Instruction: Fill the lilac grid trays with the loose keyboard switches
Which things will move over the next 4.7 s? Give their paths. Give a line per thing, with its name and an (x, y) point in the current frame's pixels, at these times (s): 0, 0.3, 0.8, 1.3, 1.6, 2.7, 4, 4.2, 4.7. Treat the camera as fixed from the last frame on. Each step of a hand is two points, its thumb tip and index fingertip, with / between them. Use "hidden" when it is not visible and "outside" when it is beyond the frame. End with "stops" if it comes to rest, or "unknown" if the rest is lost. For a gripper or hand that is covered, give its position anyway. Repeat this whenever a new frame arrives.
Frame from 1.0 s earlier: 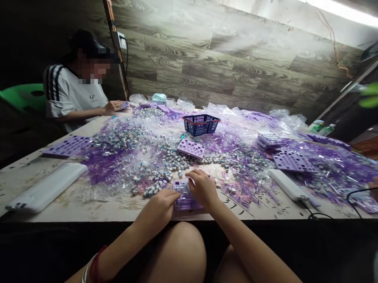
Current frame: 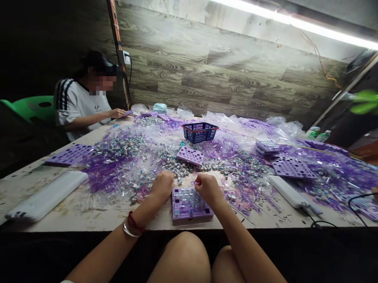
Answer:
left hand: (171, 180)/(173, 181) (173, 181)/(178, 178) (176, 193)/(180, 192) (174, 198)/(179, 197) (174, 200)/(180, 202) (178, 200)/(181, 204) stops
right hand: (198, 184)/(195, 184) (197, 189)/(193, 189) (197, 188)/(192, 187) (194, 192)/(189, 192) stops

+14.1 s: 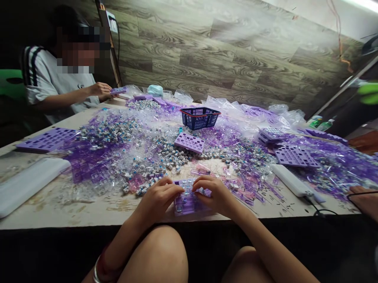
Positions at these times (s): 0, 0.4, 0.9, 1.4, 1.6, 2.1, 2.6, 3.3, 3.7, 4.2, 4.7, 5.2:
left hand: (180, 193)/(184, 192) (180, 193)/(184, 193) (177, 192)/(181, 187) (176, 194)/(179, 193) (176, 194)/(178, 196) (175, 196)/(178, 198) (177, 197)/(179, 204) (176, 197)/(176, 204) (152, 124)/(161, 116) (163, 142)/(168, 141) (144, 147)/(150, 146) (150, 152)/(153, 152)
right hand: (197, 192)/(192, 194) (197, 192)/(192, 194) (188, 192)/(184, 190) (184, 196)/(180, 195) (183, 194)/(179, 196) (185, 204)/(179, 200) (182, 193)/(184, 205) (180, 195)/(180, 205) (178, 167)/(173, 164) (179, 170)/(175, 170) stops

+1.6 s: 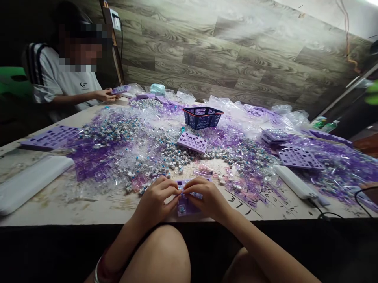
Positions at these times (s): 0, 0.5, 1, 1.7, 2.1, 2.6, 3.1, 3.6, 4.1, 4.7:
left hand: (179, 193)/(181, 196) (178, 196)/(181, 198) (180, 197)/(182, 204) (179, 197)/(179, 204) (157, 123)/(166, 115) (166, 141)/(171, 141) (146, 146)/(153, 145) (152, 151)/(155, 151) (155, 154)/(156, 154) (163, 156)/(162, 158)
right hand: (186, 194)/(181, 196) (188, 204)/(182, 200) (185, 193)/(187, 205) (183, 195)/(182, 205) (181, 167)/(176, 164) (182, 170)/(178, 170) (182, 172)/(178, 171) (181, 172)/(177, 171) (180, 171)/(177, 172) (182, 170)/(179, 170)

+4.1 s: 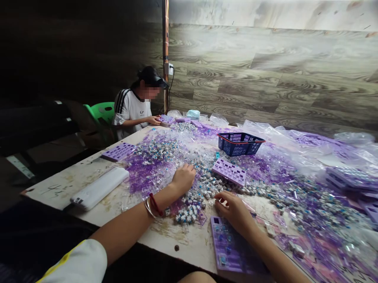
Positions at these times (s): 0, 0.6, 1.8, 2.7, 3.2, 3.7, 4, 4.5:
left hand: (192, 176)/(193, 176) (201, 180)/(199, 181) (198, 179)/(199, 180) (199, 176)/(200, 177) stops
right hand: (218, 202)/(214, 201) (221, 200)/(218, 200) (280, 241)/(270, 242) (256, 222)/(247, 220) stops

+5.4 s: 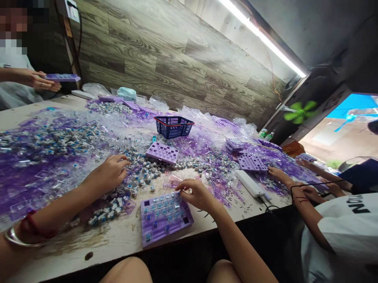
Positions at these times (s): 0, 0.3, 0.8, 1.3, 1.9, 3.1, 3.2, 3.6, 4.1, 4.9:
left hand: (126, 169)/(130, 165) (119, 164)/(129, 159) (196, 224)/(203, 225) (196, 242)/(205, 238) (187, 230)/(199, 234) (191, 254)/(193, 254) (191, 255)/(192, 254) (188, 257)/(192, 253) (191, 254)/(194, 250) (188, 258)/(192, 253)
right hand: (183, 192)/(175, 192) (206, 181)/(202, 177) (216, 182)/(224, 176) (198, 166)/(207, 159) (177, 147)/(178, 146) (189, 197)/(180, 192) (189, 196)/(181, 190) (189, 198)/(183, 193) (188, 196)/(183, 194) (183, 199)/(178, 201)

